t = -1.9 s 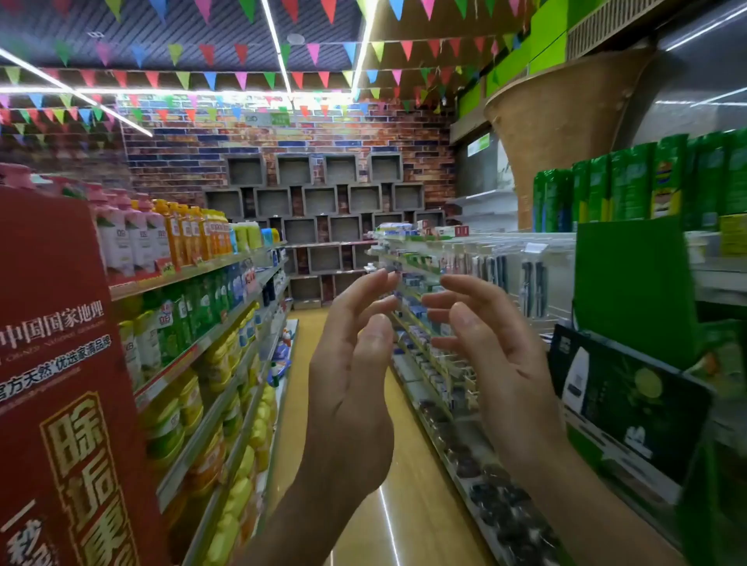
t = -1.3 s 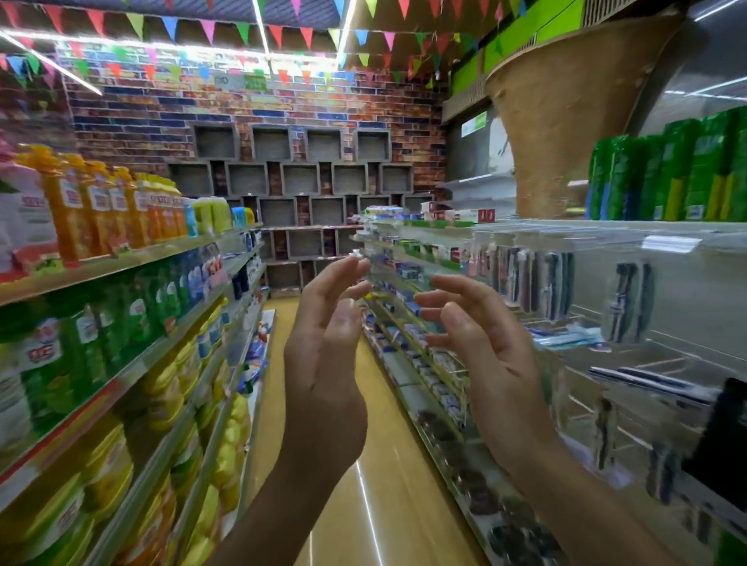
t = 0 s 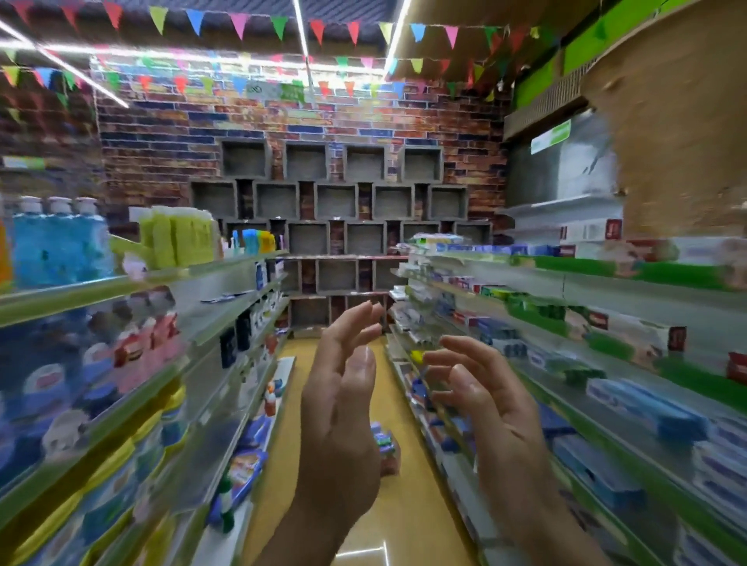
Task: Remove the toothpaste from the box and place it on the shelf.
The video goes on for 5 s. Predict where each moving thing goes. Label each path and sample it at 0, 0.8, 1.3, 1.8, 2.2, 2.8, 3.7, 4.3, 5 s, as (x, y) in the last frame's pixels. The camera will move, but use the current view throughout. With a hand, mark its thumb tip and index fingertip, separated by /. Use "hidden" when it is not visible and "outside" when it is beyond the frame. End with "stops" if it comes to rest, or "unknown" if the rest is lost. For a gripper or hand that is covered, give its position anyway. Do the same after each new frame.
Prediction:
blue-green Crest toothpaste box: hidden (377, 437) (377, 437) (377, 437) (377, 437) (377, 437) (375, 438) (380, 431) (386, 398)
blue-green Crest toothpaste box: hidden (379, 440) (379, 440) (379, 440) (379, 440) (379, 440) (374, 441) (375, 445) (389, 398)
left hand: (358, 344)/(376, 300) (357, 261)/(363, 252) (345, 265)/(349, 259) (346, 266)/(351, 262) (365, 286)/(372, 284) (379, 346)/(385, 347) (377, 438)/(382, 437) (382, 432)/(383, 429) (389, 393)/(395, 399)
right hand: (455, 371)/(434, 341) (375, 265)/(372, 259) (361, 267)/(359, 264) (355, 266)/(357, 264) (373, 291)/(375, 290) (386, 355)/(389, 355) (385, 435)/(387, 436) (379, 438)/(385, 443) (394, 394)/(398, 394)

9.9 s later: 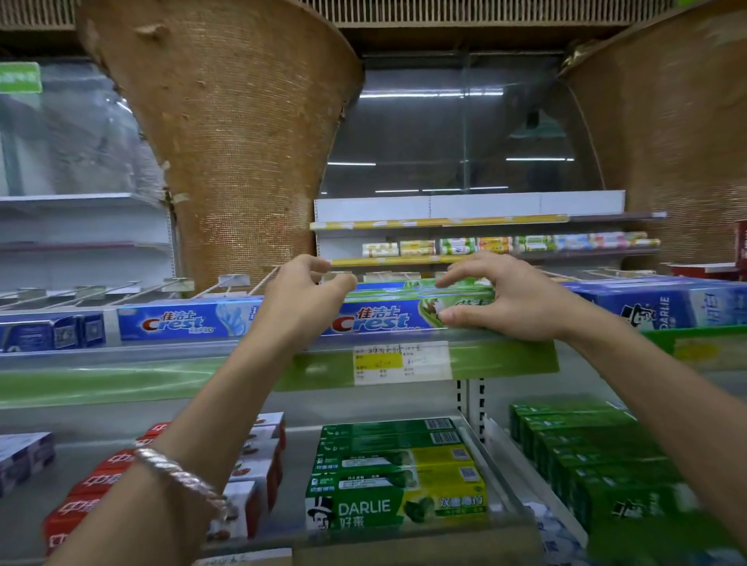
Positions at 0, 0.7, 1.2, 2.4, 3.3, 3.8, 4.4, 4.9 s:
blue-green Crest toothpaste box: (403, 315) (418, 314) (399, 308) stops
left hand: (355, 270)/(339, 262) (356, 251)/(342, 282) (361, 204)/(365, 194) unknown
right hand: (434, 313)/(429, 282) (459, 237)/(469, 257) (445, 186)/(429, 193) unknown

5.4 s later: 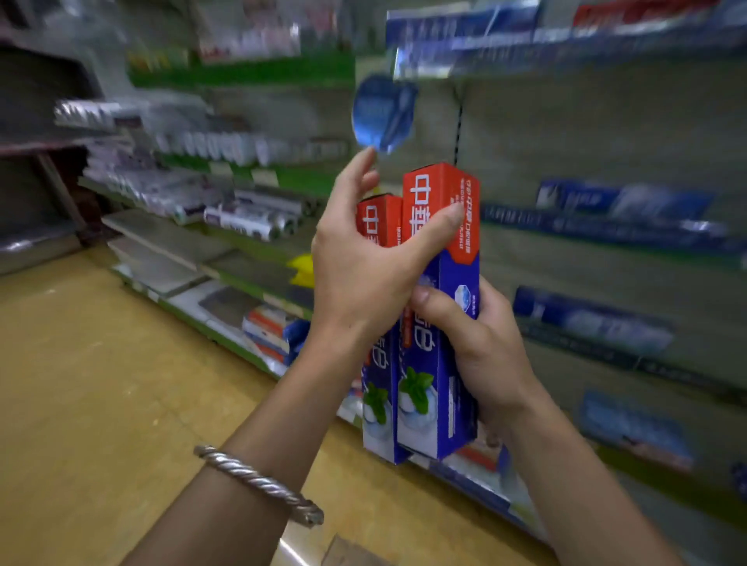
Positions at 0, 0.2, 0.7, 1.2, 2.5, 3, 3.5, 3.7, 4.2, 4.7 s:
left hand: (459, 208)/(375, 142) outside unknown
right hand: (412, 299)/(407, 272) outside unknown

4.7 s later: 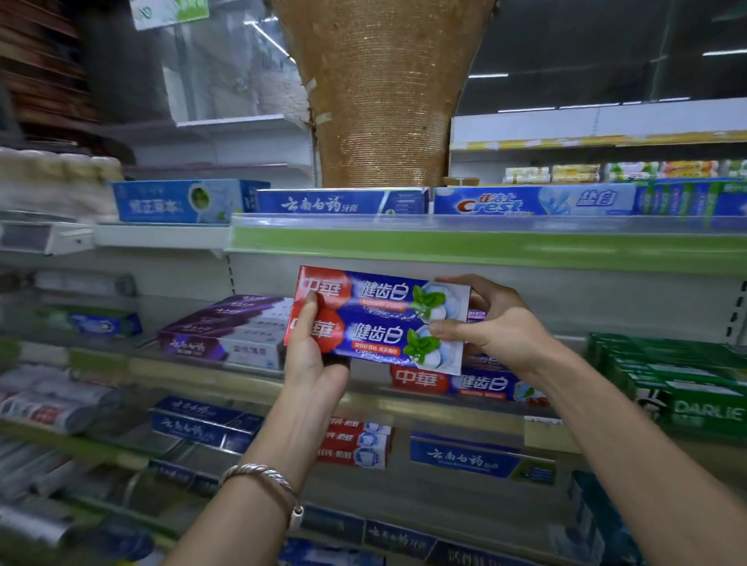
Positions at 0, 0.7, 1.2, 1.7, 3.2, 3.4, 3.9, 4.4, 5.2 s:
red-blue Zhonghua mint toothpaste box: (373, 338) (282, 504) (483, 495) outside hidden hidden hidden hidden outside
red-blue Zhonghua mint toothpaste box: (383, 295) (292, 449) (487, 427) outside hidden hidden hidden hidden outside
left hand: (327, 290)/(338, 294) (210, 443)/(238, 426) (402, 418)/(416, 403) outside unknown
right hand: (429, 328)/(431, 285) (344, 490)/(349, 432) (547, 477)/(565, 421) outside unknown

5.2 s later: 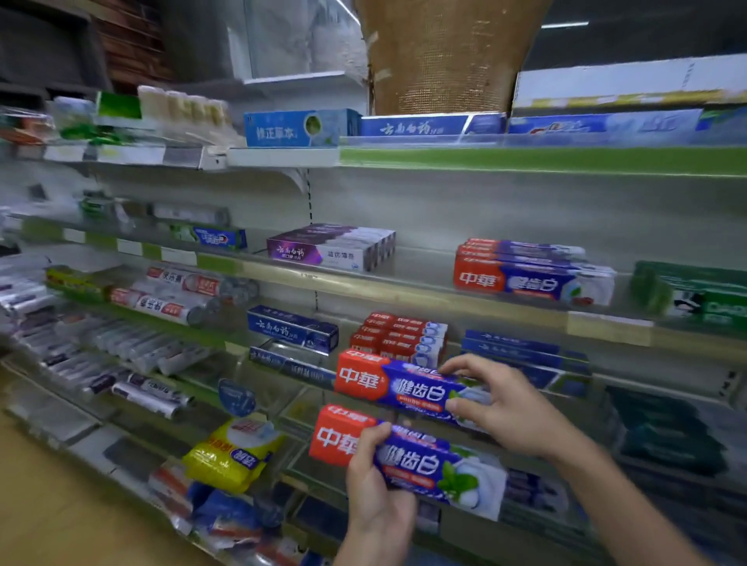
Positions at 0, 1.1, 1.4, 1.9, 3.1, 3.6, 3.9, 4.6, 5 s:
red-blue Zhonghua mint toothpaste box: (409, 462) (378, 347) (369, 361) (370, 363) (351, 378) (367, 381) (342, 393) (448, 379) (506, 342)
red-blue Zhonghua mint toothpaste box: (414, 389) (385, 330) (379, 339) (379, 339) (387, 354) (368, 330) (331, 336) (450, 319) (504, 293)
left hand: (399, 426)/(406, 415) (369, 328)/(370, 323) (363, 337)/(363, 334) (361, 339)/(364, 338) (346, 354)/(348, 355) (349, 341)/(368, 342) (320, 341)/(355, 339) (436, 347)/(458, 326) (505, 299)/(490, 300)
right hand: (442, 400)/(439, 379) (393, 365)/(394, 335) (403, 348)/(408, 341) (394, 380)/(402, 355) (415, 361)/(417, 354) (411, 349)/(415, 342) (385, 365)/(400, 349) (509, 368)/(525, 326) (565, 337)/(576, 295)

